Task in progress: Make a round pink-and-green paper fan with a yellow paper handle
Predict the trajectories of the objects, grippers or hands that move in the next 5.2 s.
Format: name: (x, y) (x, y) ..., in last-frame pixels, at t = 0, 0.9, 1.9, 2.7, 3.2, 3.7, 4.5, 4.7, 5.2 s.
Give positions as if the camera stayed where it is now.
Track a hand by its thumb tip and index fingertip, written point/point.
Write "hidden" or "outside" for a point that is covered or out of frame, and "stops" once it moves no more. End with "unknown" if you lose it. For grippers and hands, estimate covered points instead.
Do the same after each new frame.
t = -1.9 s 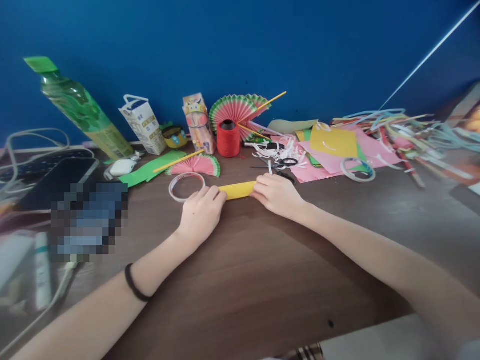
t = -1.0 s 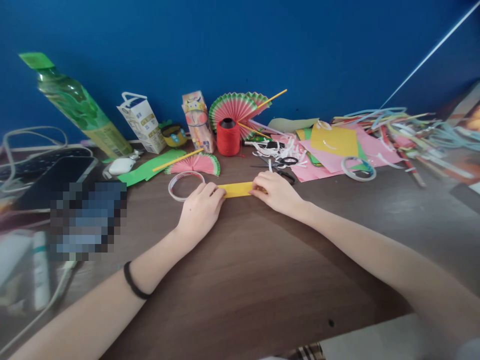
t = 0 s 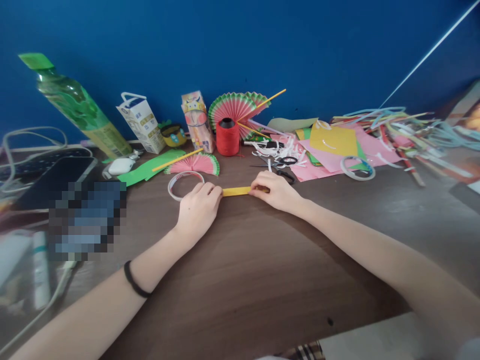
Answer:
yellow paper rolled into a handle: (237, 191) (237, 191) (239, 191) (243, 189) (242, 183) (248, 184) (242, 176) (243, 176) (246, 181)
white double-sided tape roll: (185, 186) (185, 186) (185, 186) (185, 186) (185, 186) (185, 186) (185, 186) (186, 183) (217, 188)
left hand: (219, 193)/(218, 198) (218, 192)/(217, 197) (215, 200)/(220, 198) (215, 200)/(228, 189) (217, 192)/(223, 191) (229, 199)/(232, 206) (210, 191)/(210, 183) (201, 193)/(198, 187) (225, 197)/(225, 191)
right hand: (250, 191)/(254, 194) (249, 190)/(255, 192) (249, 187)/(255, 189) (257, 190)/(257, 187) (260, 176)/(260, 179) (263, 163)/(266, 162) (263, 163)/(261, 167) (262, 164)/(261, 168) (258, 172)/(253, 171)

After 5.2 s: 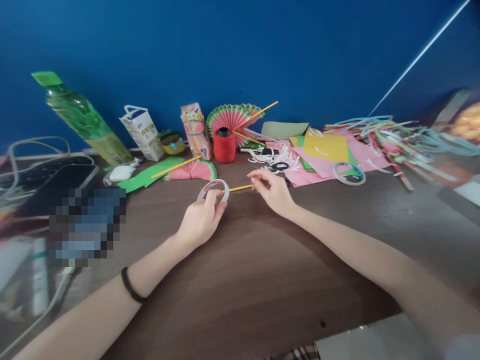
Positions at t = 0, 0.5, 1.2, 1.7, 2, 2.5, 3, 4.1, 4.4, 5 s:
yellow paper rolled into a handle: (241, 188) (256, 180) stops
white double-sided tape roll: (214, 194) (217, 194) (222, 196) (230, 200) (237, 206) (226, 197) stops
left hand: (222, 203)/(222, 197) (224, 211)/(227, 192) (226, 209)/(234, 199) (236, 206)/(233, 202) (246, 209)/(248, 208) (240, 207)/(239, 204) (232, 204)/(232, 210) (231, 207)/(230, 215) (231, 207)/(229, 217) (232, 205)/(232, 214)
right hand: (253, 179)/(248, 178) (241, 202)/(224, 190) (242, 195)/(241, 195) (244, 185)/(246, 184) (247, 183)/(246, 162) (237, 202)/(237, 198) (235, 203)/(239, 203) (240, 204)/(239, 207) (240, 205)/(240, 210) (241, 208)/(239, 213)

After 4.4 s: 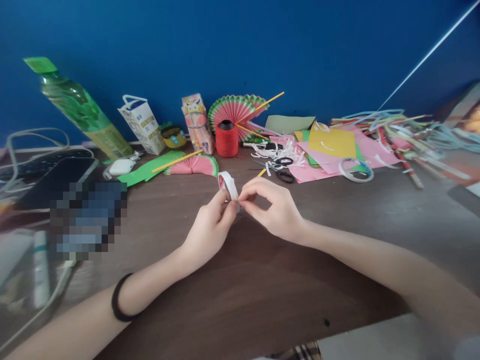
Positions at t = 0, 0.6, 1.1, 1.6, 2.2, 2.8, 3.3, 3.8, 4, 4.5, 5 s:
left hand: (234, 202)/(231, 212) (234, 200)/(235, 210) (235, 198)/(237, 202) (235, 198)/(237, 204) (237, 204)/(240, 204) (236, 203)/(235, 210) (236, 193)/(233, 204) (238, 201)/(238, 203) (236, 205)/(237, 203) (241, 205)/(239, 197) (231, 193)/(232, 186)
right hand: (243, 201)/(243, 205) (244, 203)/(242, 208) (243, 199)/(233, 197) (243, 201)/(239, 206) (242, 200)/(243, 205) (243, 200)/(243, 205) (244, 203)/(242, 208) (243, 199)/(236, 200) (242, 202)/(237, 207) (242, 203)/(237, 204) (241, 210)/(239, 214)

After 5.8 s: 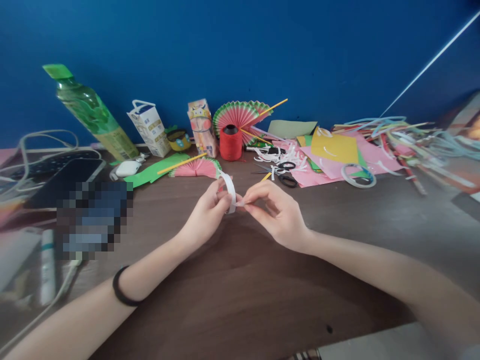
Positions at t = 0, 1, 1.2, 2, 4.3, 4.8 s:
white double-sided tape roll: (227, 193) (228, 191) (232, 193) (245, 194) (206, 200) (206, 200)
left hand: (234, 194)/(234, 178) (236, 195)/(239, 184) (236, 195)/(239, 180) (241, 206)/(254, 188) unknown
right hand: (248, 207)/(246, 207) (248, 215)/(244, 215) (252, 200)/(255, 195) (264, 177)/(268, 184) (211, 178)/(215, 177) (222, 172)/(217, 174)

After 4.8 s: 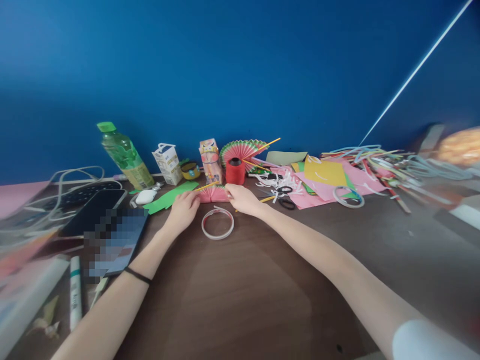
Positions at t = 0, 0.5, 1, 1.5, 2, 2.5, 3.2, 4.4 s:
yellow paper rolled into a handle: (262, 201) (245, 204) (257, 208) (241, 197) (244, 189) (227, 190) (188, 217) (188, 217)
pink-and-green pleated paper fan: (210, 195) (215, 196) (223, 200) (222, 191) (217, 185) (241, 209) (226, 187) (236, 200)
torn strip of white tape: hidden hidden hidden (244, 170) (251, 166) (245, 168) (236, 182) (232, 194)
left hand: (198, 198)/(201, 196) (197, 200)/(199, 197) (217, 204)/(218, 195) (214, 201)/(212, 200) (210, 190)/(213, 189) (234, 212)/(235, 209) (218, 200)/(216, 198) (230, 204)/(227, 203)
right hand: (231, 197)/(227, 199) (241, 190)/(239, 192) (241, 193)/(246, 192) (241, 181)/(248, 164) (249, 173)/(258, 159) (246, 172)/(251, 161) (232, 183)/(243, 169) (229, 197)/(240, 186)

